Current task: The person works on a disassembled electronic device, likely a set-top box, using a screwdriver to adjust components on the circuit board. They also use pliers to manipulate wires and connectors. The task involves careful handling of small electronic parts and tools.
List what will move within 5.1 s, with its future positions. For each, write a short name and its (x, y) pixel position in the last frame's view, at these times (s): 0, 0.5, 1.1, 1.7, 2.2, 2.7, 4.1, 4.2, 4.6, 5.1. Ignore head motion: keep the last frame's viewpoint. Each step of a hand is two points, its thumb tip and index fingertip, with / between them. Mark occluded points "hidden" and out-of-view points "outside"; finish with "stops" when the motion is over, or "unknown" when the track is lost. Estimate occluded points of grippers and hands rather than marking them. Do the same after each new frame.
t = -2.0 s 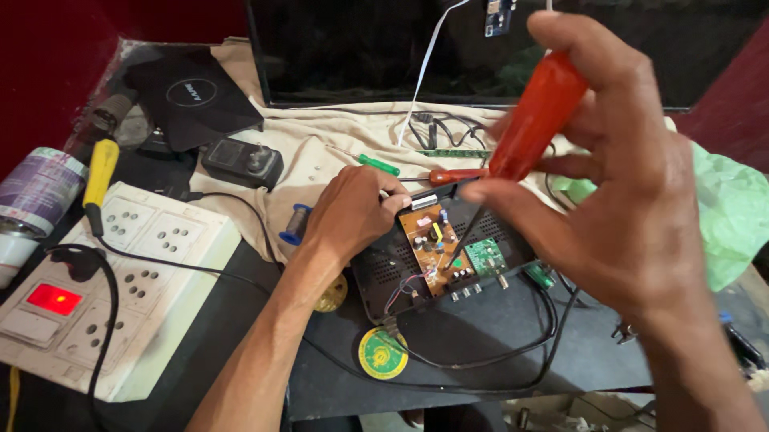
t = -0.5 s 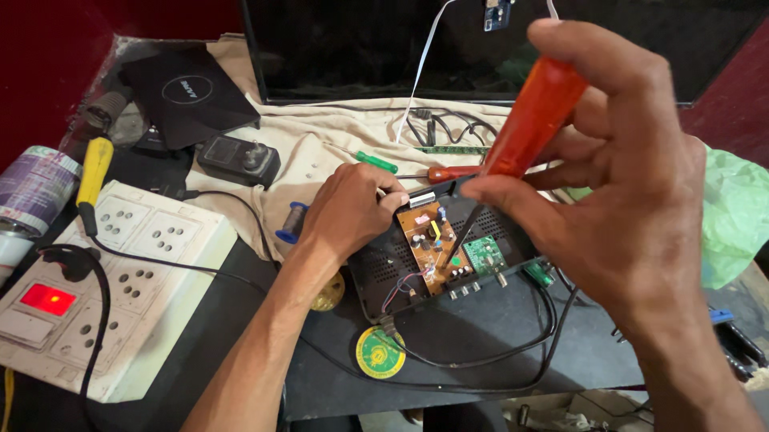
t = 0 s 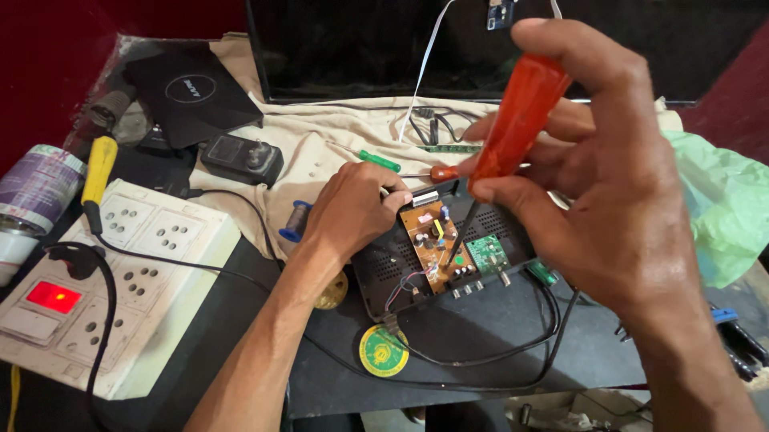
large red-handled screwdriver: (507, 144) (530, 138) (763, 224) (756, 359) (534, 273) (513, 284) (682, 236) (675, 235) (660, 174) (571, 129)
open black set-top box with circuit boards: (442, 250) (443, 248) (457, 226) (464, 227) (456, 231) (453, 230) (453, 251) stops
left hand: (405, 194)/(401, 192) (398, 204)/(399, 196) (399, 185)/(409, 173) (397, 180)/(408, 170) (390, 181)/(405, 174) (389, 182)/(403, 175) (299, 165)/(301, 114) (299, 152)/(302, 115) (328, 122)/(328, 110) (471, 235)/(476, 215)
right hand: (474, 184)/(535, 29) (492, 176)/(599, 31) (691, 238)/(759, 203) (661, 285)/(719, 255) (501, 290)/(517, 252) (511, 292)/(499, 250) (674, 202)/(676, 170) (666, 198)/(667, 168) (611, 180)/(612, 148) (499, 164)/(629, 1)

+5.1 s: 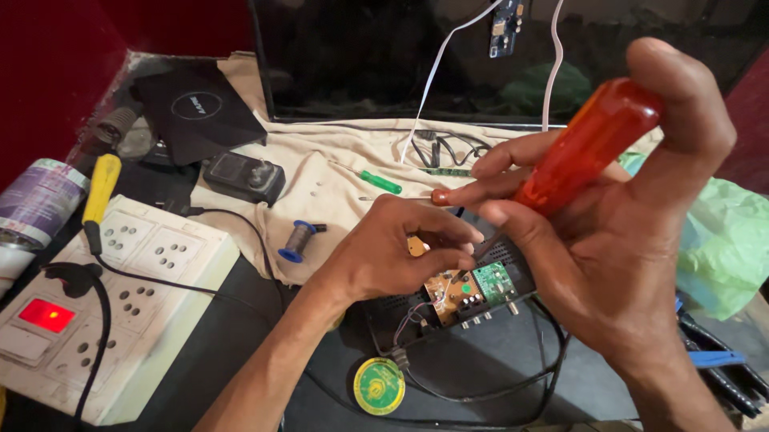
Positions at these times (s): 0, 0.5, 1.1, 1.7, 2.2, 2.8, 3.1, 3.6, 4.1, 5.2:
large red-handled screwdriver: (567, 168) (535, 174) (539, 175) (528, 188) (532, 193) (511, 189) (511, 188) (504, 183) (524, 175) (649, 177)
left hand: (466, 260)/(472, 241) (476, 276)/(480, 259) (470, 276)/(473, 264) (467, 279)/(473, 262) (471, 281)/(492, 272) (470, 278)/(498, 263) (477, 277)/(466, 277) (473, 280)/(477, 267) (480, 283)/(461, 273) (437, 282)/(451, 294)
right hand: (495, 196)/(624, 54) (491, 205)/(566, 78) (494, 200)/(586, 103) (492, 223)/(577, 105) (498, 211)/(548, 110) (509, 197)/(524, 92) (499, 196)/(530, 94) (494, 196)/(527, 80) (489, 214)/(551, 64) (630, 192)/(761, 69)

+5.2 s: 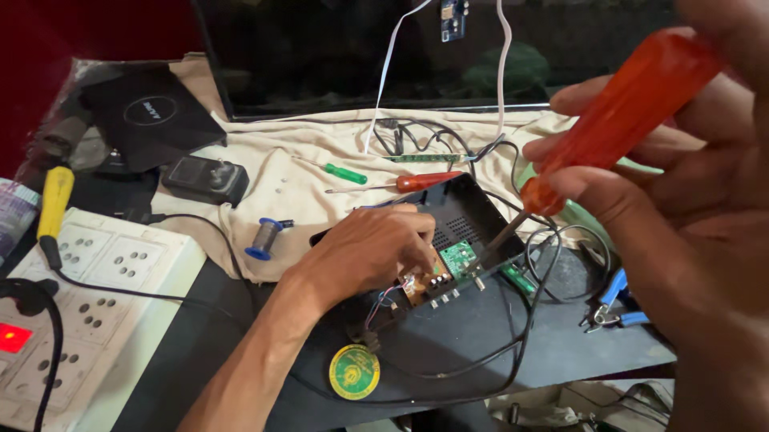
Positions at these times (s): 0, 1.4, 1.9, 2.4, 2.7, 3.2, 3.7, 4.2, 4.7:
large red-handled screwdriver: (591, 146) (656, 157) (648, 151) (637, 150) (632, 142) (649, 140) (635, 135) (613, 138) (608, 140)
left hand: (411, 268)/(425, 279) (439, 234)/(436, 239) (450, 244)/(452, 245) (439, 243)/(445, 236) (445, 241)/(449, 236) (442, 243)/(453, 243) (442, 243)/(451, 237) (436, 242)/(449, 235) (432, 246)/(444, 237)
right hand: (577, 164)/(681, 33) (640, 169)/(699, 81) (629, 167)/(749, 51) (615, 163)/(732, 49) (608, 154)/(740, 43) (636, 156)/(738, 70) (622, 160)/(737, 91) (599, 149)/(707, 78) (597, 147)/(700, 75)

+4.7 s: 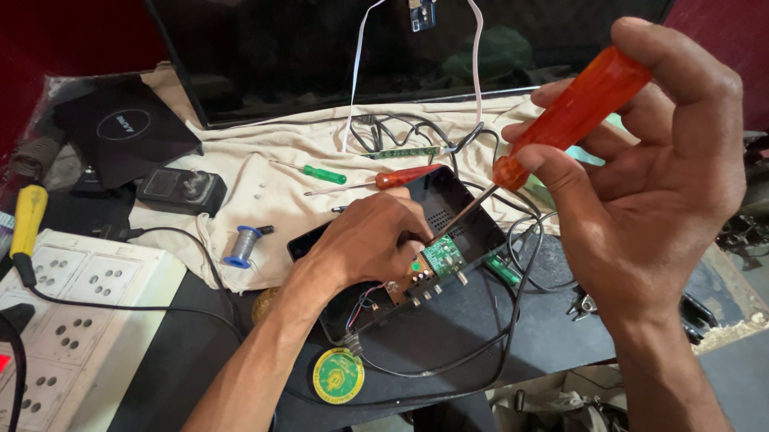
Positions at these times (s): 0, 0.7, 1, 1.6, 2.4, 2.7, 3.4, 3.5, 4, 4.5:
large red-handled screwdriver: (550, 134) (537, 142) (522, 137) (500, 124) (541, 143) (538, 156) (513, 163) (507, 157) (500, 152) (508, 146)
left hand: (407, 249)/(419, 239) (411, 247)/(420, 236) (408, 248)/(421, 237) (409, 249)/(427, 231) (406, 254)/(428, 236) (406, 259)/(432, 236) stops
right hand: (545, 141)/(625, 62) (484, 165)/(595, 43) (486, 160)/(564, 31) (463, 159)/(544, 40) (485, 176)/(602, 61) (508, 186)/(593, 65) (478, 191)/(570, 72) (473, 195)/(559, 62) (457, 180)/(546, 64) (463, 179)/(573, 74)

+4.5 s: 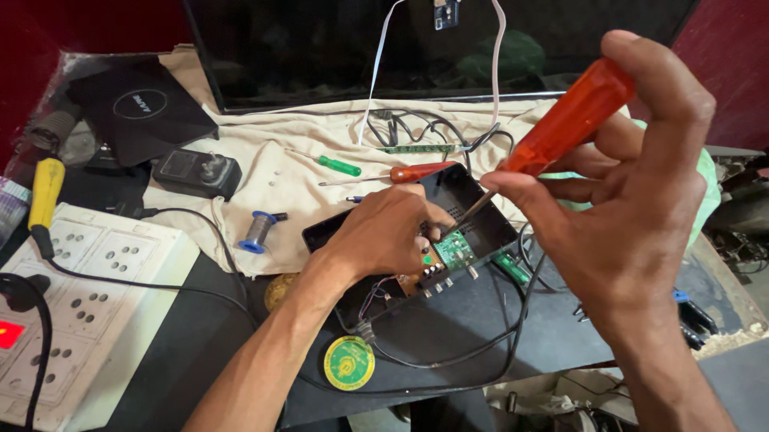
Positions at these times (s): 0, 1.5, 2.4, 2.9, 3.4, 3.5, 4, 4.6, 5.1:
large red-handled screwdriver: (547, 139) (613, 186) (593, 129) (592, 120) (599, 116) (602, 115) (599, 110) (584, 106) (470, 111)
tiny metal screw: hidden hidden (396, 168) (389, 153) (388, 151) (386, 150) (392, 153) (401, 173) (357, 229)
left hand: (421, 253)/(451, 228) (255, 166)/(265, 170) (380, 167)/(388, 163) (375, 152)/(384, 150) (371, 149)/(385, 148) (371, 146)/(385, 146) (375, 154)/(385, 151) (383, 173)/(399, 163) (386, 213)/(399, 193)
right hand: (493, 171)/(626, 69) (584, 189)/(610, 186) (594, 129)/(601, 113) (607, 123)/(613, 101) (628, 116)/(624, 94) (629, 114)/(625, 96) (616, 108)/(614, 88) (584, 98)/(596, 70) (443, 142)/(533, 22)

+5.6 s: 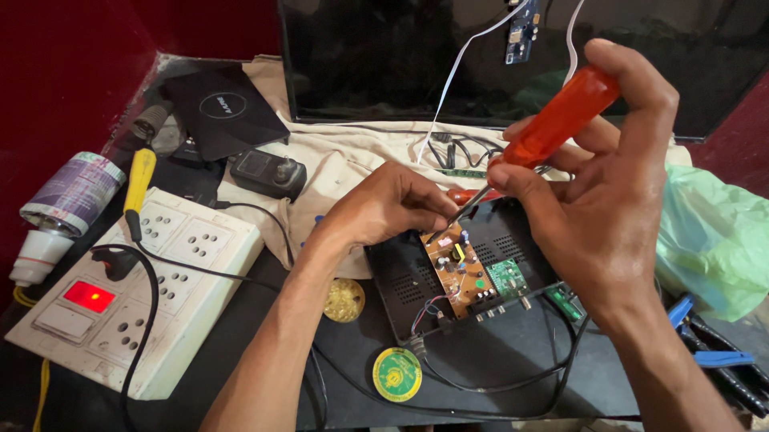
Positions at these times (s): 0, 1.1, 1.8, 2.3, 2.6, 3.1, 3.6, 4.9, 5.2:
large red-handled screwdriver: (541, 138) (488, 113) (483, 108) (485, 108) (480, 107) (482, 112) (481, 115) (615, 162) (643, 186)
left hand: (441, 228)/(454, 214) (432, 230)/(442, 214) (432, 231)/(442, 218) (433, 231)/(440, 215) (432, 232)/(439, 217) (430, 232)/(438, 214) (430, 233)/(442, 217) (511, 252)/(515, 243) (513, 259)/(522, 250)
right hand: (505, 165)/(597, 68) (476, 140)/(487, 2) (449, 144)/(494, 14) (448, 149)/(511, 11) (447, 148)/(498, 13) (445, 152)/(502, 20) (458, 151)/(503, 22) (574, 184)/(684, 83) (571, 204)/(729, 123)

